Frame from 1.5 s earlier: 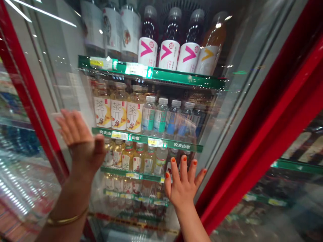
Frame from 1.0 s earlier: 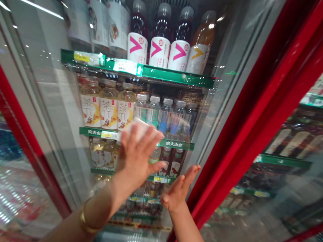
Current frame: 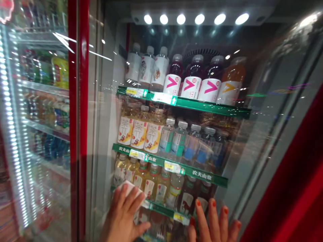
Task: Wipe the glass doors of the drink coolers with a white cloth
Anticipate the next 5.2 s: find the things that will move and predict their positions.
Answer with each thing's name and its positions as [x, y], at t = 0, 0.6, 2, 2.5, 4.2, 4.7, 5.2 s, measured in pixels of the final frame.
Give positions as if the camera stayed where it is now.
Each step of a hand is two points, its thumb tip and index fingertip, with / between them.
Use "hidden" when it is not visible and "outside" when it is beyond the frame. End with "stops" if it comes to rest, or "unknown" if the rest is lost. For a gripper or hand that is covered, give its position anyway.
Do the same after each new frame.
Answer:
small white cloth: [132, 192] [102, 141] [173, 166] [134, 160] [164, 216] [142, 196] [151, 198]
left hand: [139, 205]/[139, 181] [127, 165]/[113, 142] [125, 162]/[119, 145] [115, 172]/[103, 145] [123, 169]/[112, 145] [124, 166]/[113, 146] [123, 165]/[112, 146]
right hand: [195, 214]/[199, 205] [193, 213]/[198, 203] [151, 183]/[164, 163] [120, 177]/[121, 154] [150, 214]/[161, 202] [140, 206]/[153, 192] [143, 199]/[154, 183]

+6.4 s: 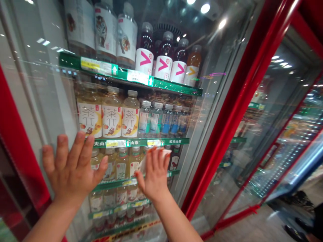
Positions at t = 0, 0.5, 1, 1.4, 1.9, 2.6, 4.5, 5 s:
small white cloth: [154, 159] [135, 166] [93, 150] [106, 163] [165, 175] [142, 150] [151, 191] [160, 194]
left hand: [110, 159]/[91, 142] [100, 163]/[88, 151] [92, 188]/[54, 182] [98, 183]/[82, 179] [104, 177]/[96, 167] [103, 178]/[95, 168] unknown
right hand: [144, 169]/[154, 152] [131, 173]/[126, 156] [86, 164]/[63, 149] [105, 182]/[89, 167] [147, 180]/[159, 164] [127, 169]/[136, 144] [144, 199]/[150, 185] [147, 199]/[155, 188]

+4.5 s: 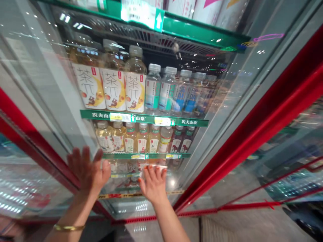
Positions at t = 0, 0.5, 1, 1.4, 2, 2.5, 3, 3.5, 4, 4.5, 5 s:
small white cloth: [155, 169] [165, 174] [169, 183] [172, 183] [173, 177] [169, 155] [101, 144] [131, 142] [137, 149] [138, 144] [151, 140]
right hand: [149, 175]/[154, 164] [151, 175]/[159, 168] [156, 180]/[167, 179] [158, 174]/[169, 167] [155, 174]/[170, 171] [152, 164]/[162, 155] [100, 162]/[84, 149] [130, 149]/[129, 134] [138, 157]/[141, 143] [134, 151]/[135, 136] [137, 147]/[142, 130]

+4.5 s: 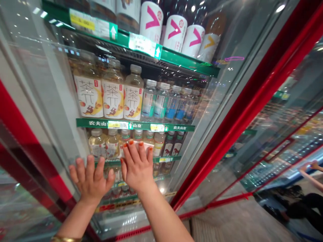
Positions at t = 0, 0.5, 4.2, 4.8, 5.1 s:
small white cloth: [139, 149] [151, 145] [168, 190] [170, 195] [164, 192]
left hand: [112, 169]/[102, 161] [113, 169]/[102, 161] [118, 165]/[110, 154] [121, 190]/[102, 174] [122, 194]/[106, 177]
right hand: [133, 156]/[138, 142] [136, 152]/[144, 136] [161, 190]/[166, 186] [164, 194]/[168, 197] [154, 193]/[159, 193]

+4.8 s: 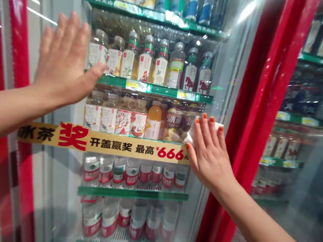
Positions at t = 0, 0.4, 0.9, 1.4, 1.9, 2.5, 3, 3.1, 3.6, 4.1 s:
small white cloth: [203, 132] [188, 121] [157, 130] [161, 129] [159, 129] [137, 153] [144, 165] [202, 148] [195, 181] [159, 126]
left hand: [106, 69]/[87, 26] [105, 70]/[91, 30] [103, 66]/[91, 32] [104, 68]/[91, 29] [103, 70]/[90, 26] [109, 139]/[108, 112] [98, 169]/[86, 151] [99, 170]/[87, 152] [98, 171]/[86, 153] [96, 171]/[80, 154]
right hand: [186, 146]/[197, 123] [167, 136]/[177, 109] [142, 148]/[139, 124] [147, 142]/[147, 115] [133, 139]/[141, 112] [134, 167]/[127, 145] [137, 182]/[128, 158] [180, 156]/[192, 135] [176, 182]/[199, 175] [143, 144]/[151, 121]

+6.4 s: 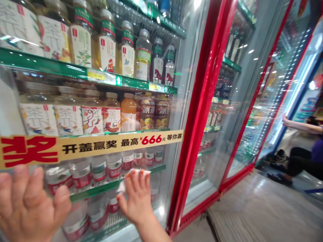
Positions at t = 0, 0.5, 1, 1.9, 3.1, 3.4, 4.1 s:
small white cloth: [132, 183] [167, 151] [172, 132] [53, 78] [123, 155] [170, 153] [129, 206]
right hand: [119, 193]/[124, 172] [149, 157]/[165, 143] [156, 139]/[174, 125] [29, 110]/[8, 70] [112, 168]/[114, 144] [158, 156]/[173, 144] [108, 224]/[117, 198]

